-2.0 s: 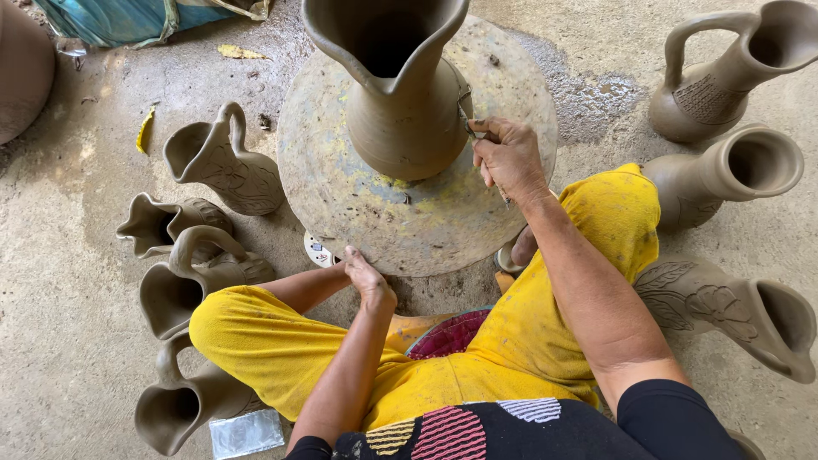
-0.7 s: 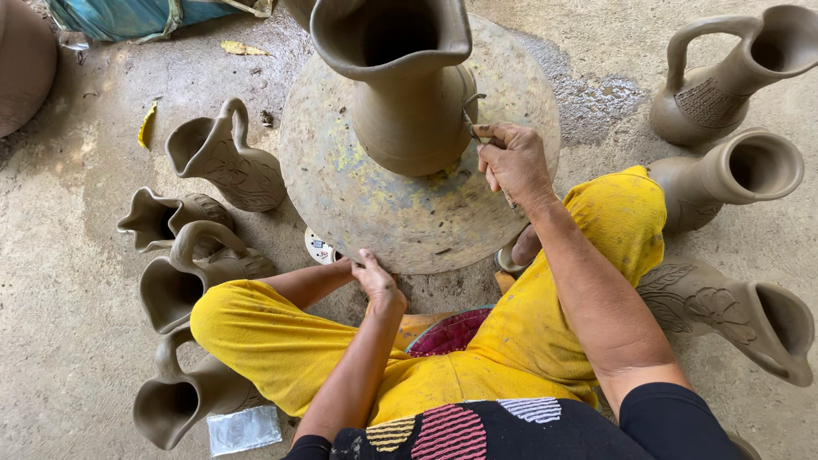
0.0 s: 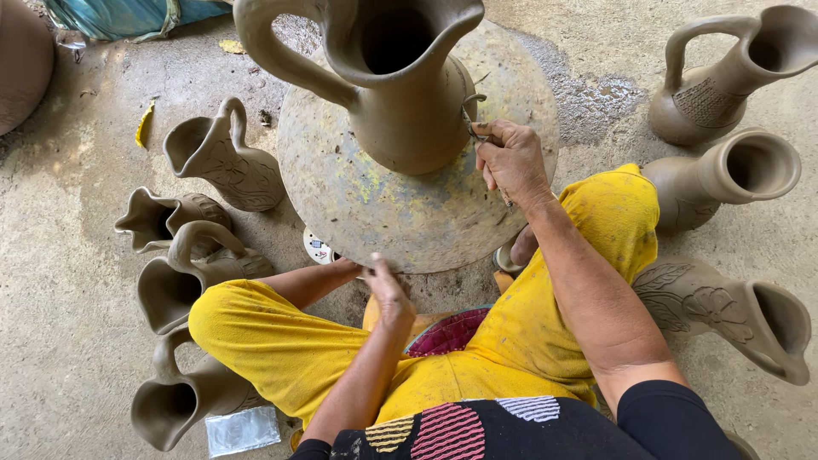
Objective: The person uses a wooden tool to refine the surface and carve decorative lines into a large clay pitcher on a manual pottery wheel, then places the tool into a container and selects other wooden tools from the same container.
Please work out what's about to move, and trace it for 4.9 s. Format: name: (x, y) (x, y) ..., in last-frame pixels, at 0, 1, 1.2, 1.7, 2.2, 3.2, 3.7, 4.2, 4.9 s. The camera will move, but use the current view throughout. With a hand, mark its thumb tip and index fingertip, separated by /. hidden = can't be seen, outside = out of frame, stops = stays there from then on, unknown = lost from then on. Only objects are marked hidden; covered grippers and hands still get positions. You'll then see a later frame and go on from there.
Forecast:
thin wooden carving tool: (483, 149) (480, 150) (482, 152) (482, 152) (480, 152) (476, 166) (468, 174) (468, 177) (439, 246)
left hand: (376, 257)/(366, 264) (392, 257)/(375, 264) (375, 260)/(372, 260) (371, 263)/(371, 262) (355, 259)/(351, 260) (400, 266)/(391, 265) (398, 267)/(389, 265) (392, 267)/(386, 266) (400, 254)/(396, 243)
right hand: (479, 146)/(471, 130) (477, 146)/(468, 131) (477, 147)/(467, 132) (476, 147)/(468, 137) (476, 147)/(467, 137) (468, 154)/(460, 139) (463, 166)/(453, 153) (462, 171)/(452, 160) (456, 247)/(436, 239)

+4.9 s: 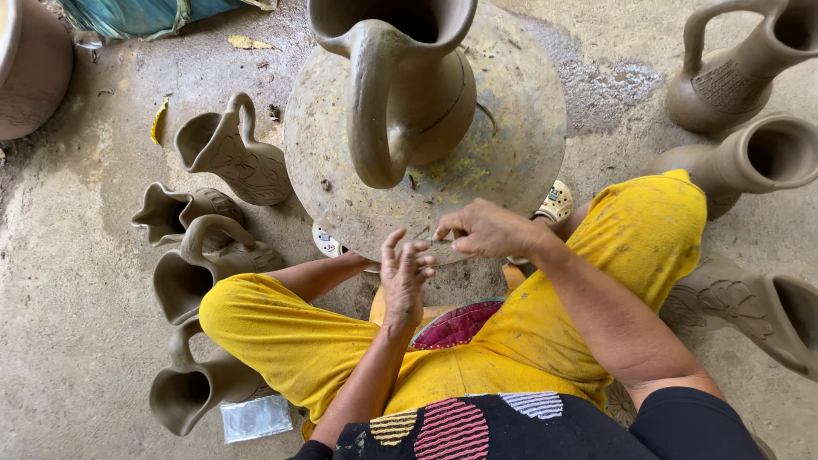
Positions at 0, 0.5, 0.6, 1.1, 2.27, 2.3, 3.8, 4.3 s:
thin wooden carving tool: (442, 241) (441, 252) (443, 248) (434, 233) (502, 169) (501, 164) (466, 127) (465, 125)
left hand: (405, 250)/(401, 239) (391, 245)/(393, 236) (392, 246)/(394, 234) (391, 248)/(386, 233) (343, 214)/(296, 212) (339, 213)/(298, 214) (311, 204)/(294, 202) (333, 226)/(313, 227)
right hand: (459, 243)/(440, 235) (453, 258)/(432, 248) (454, 254)/(433, 242) (455, 240)/(437, 229) (490, 149)/(480, 127) (490, 143)/(482, 119) (454, 102)/(450, 93) (454, 104)/(448, 95)

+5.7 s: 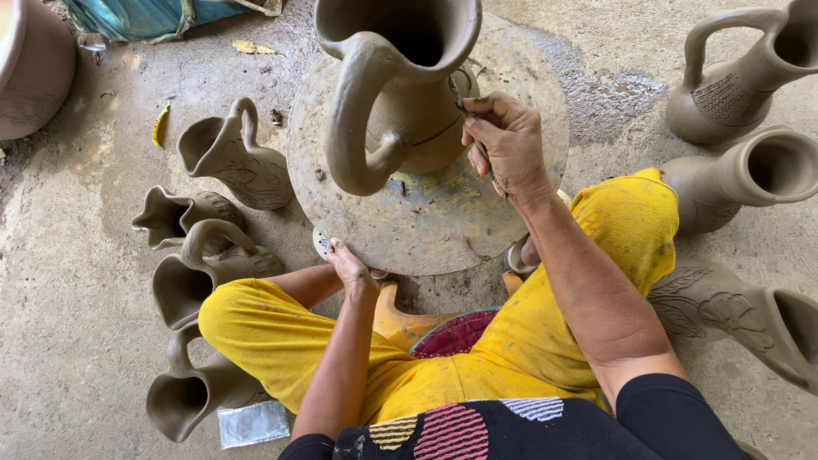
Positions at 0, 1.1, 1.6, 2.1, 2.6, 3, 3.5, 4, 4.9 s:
thin wooden carving tool: (477, 138) (479, 137) (502, 153) (529, 149) (545, 140) (473, 179) (464, 123) stops
left hand: (337, 242)/(337, 239) (379, 256)/(367, 262) (410, 262)/(399, 262) (432, 266)/(435, 270) (457, 275)/(451, 282) (459, 276)/(462, 277) (394, 229)/(360, 203) (361, 215)/(332, 196) (331, 216)/(315, 217)
right hand: (467, 117)/(461, 110) (471, 119)/(465, 108) (476, 117)/(472, 115) (487, 110)/(484, 103) (512, 105)/(505, 97) (486, 198)/(479, 177) (464, 115)/(459, 95) stops

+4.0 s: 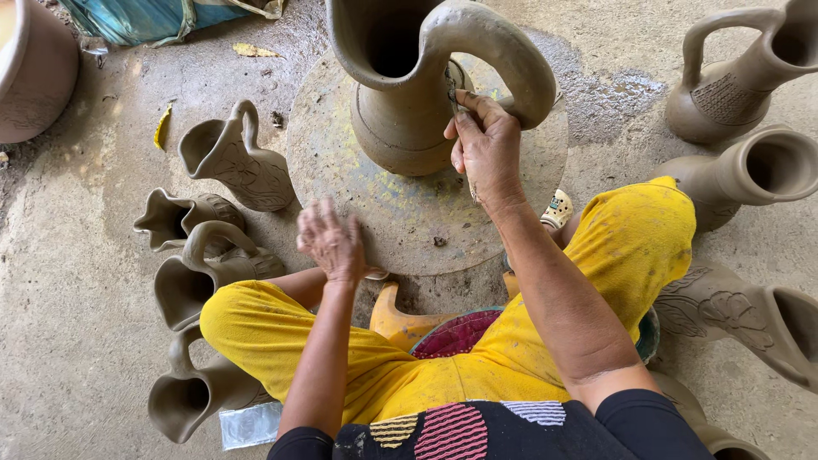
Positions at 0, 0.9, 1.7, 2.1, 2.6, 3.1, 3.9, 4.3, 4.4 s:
left hand: (359, 216)/(330, 198) (329, 217)/(313, 219) (340, 227)/(326, 230) (349, 236)/(336, 241) (363, 239)/(344, 246) (375, 242)/(348, 250) (386, 244)/(357, 252) stops
right hand: (459, 112)/(452, 95) (457, 116)/(448, 97) (455, 121)/(445, 106) (456, 121)/(447, 106) (457, 122)/(448, 105) (453, 125)/(443, 109) stops

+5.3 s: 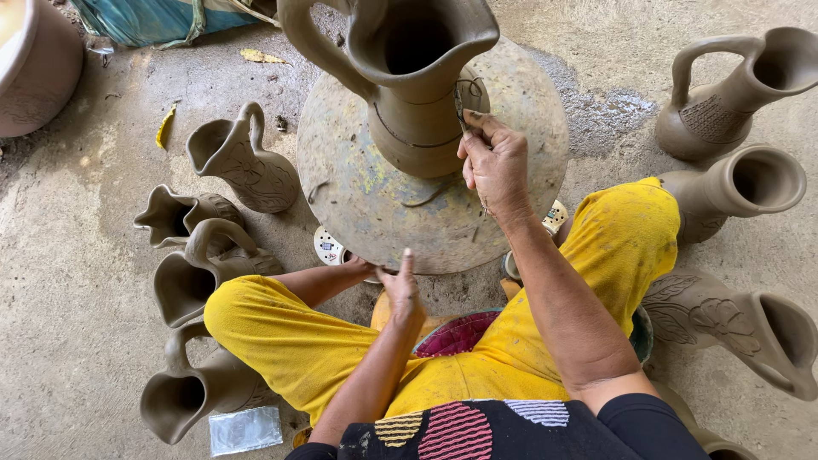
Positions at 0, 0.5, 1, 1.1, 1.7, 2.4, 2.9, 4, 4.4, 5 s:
thin wooden carving tool: (465, 128) (464, 128) (466, 128) (465, 129) (464, 135) (512, 179) (516, 164) (499, 201) (473, 214) (458, 223)
left hand: (410, 250)/(376, 260) (451, 268)/(398, 271) (496, 296)/(482, 278) (498, 298)/(492, 280) (473, 282)/(452, 285) (378, 238)/(385, 249) (324, 230)/(336, 224) (416, 200)/(390, 178) (432, 222)/(424, 221) (450, 231)/(433, 233)
right hand: (466, 134)/(460, 113) (465, 134)/(458, 115) (466, 135)/(458, 115) (466, 136)/(459, 115) (466, 142)/(458, 122) (508, 175)/(509, 155) (504, 180)/(503, 176) (498, 187)/(502, 163) (498, 193)/(507, 193) (469, 219)/(457, 212)

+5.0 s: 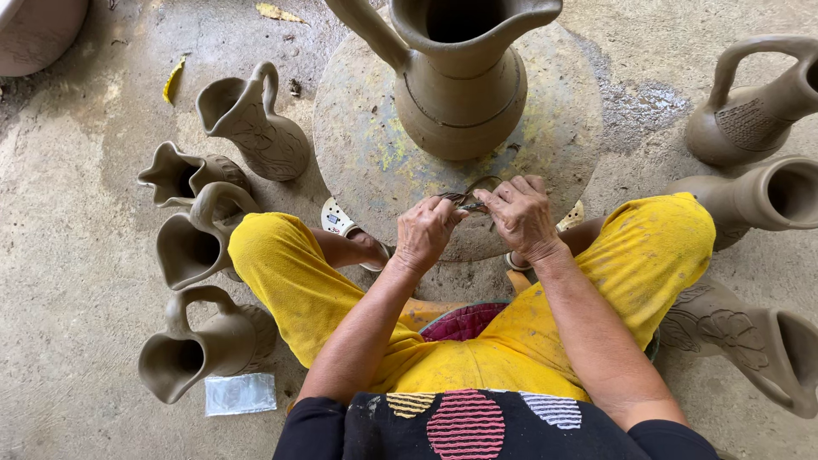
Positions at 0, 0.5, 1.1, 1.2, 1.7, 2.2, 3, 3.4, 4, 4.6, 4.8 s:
large clay pitcher with handle: (460, 70) (460, 70) (463, 63) (464, 67) (464, 67) (476, 60) (469, 66) (464, 61) (466, 61) (450, 53) (448, 51)
round manual pottery wheel: (458, 135) (458, 135) (448, 132) (446, 136) (440, 126) (447, 121) (445, 125) (445, 125) (449, 124) (431, 118) (430, 117)
thin wooden carving tool: (476, 206) (472, 196) (490, 196) (492, 196) (534, 126) (536, 97) (531, 96) (536, 102) (552, 97) (456, 191) (442, 197)
left hand: (466, 213)/(448, 214) (419, 209)/(410, 208) (365, 99)/(368, 89) (371, 94)/(375, 85) (394, 70)/(396, 54) (402, 122)/(400, 102) (408, 165)/(372, 140) (418, 178)/(402, 156) (437, 197)/(426, 177) (431, 185)/(420, 170) (430, 200)/(427, 179)
right hand: (488, 202)/(476, 194) (487, 201)/(486, 172) (522, 166)/(526, 155) (521, 164)/(525, 151) (546, 147)/(578, 135) (558, 156)/(573, 138) (562, 159)/(566, 143) (560, 159)/(565, 143) (546, 111)/(540, 113) (478, 190)/(467, 177) (443, 206)/(441, 198)

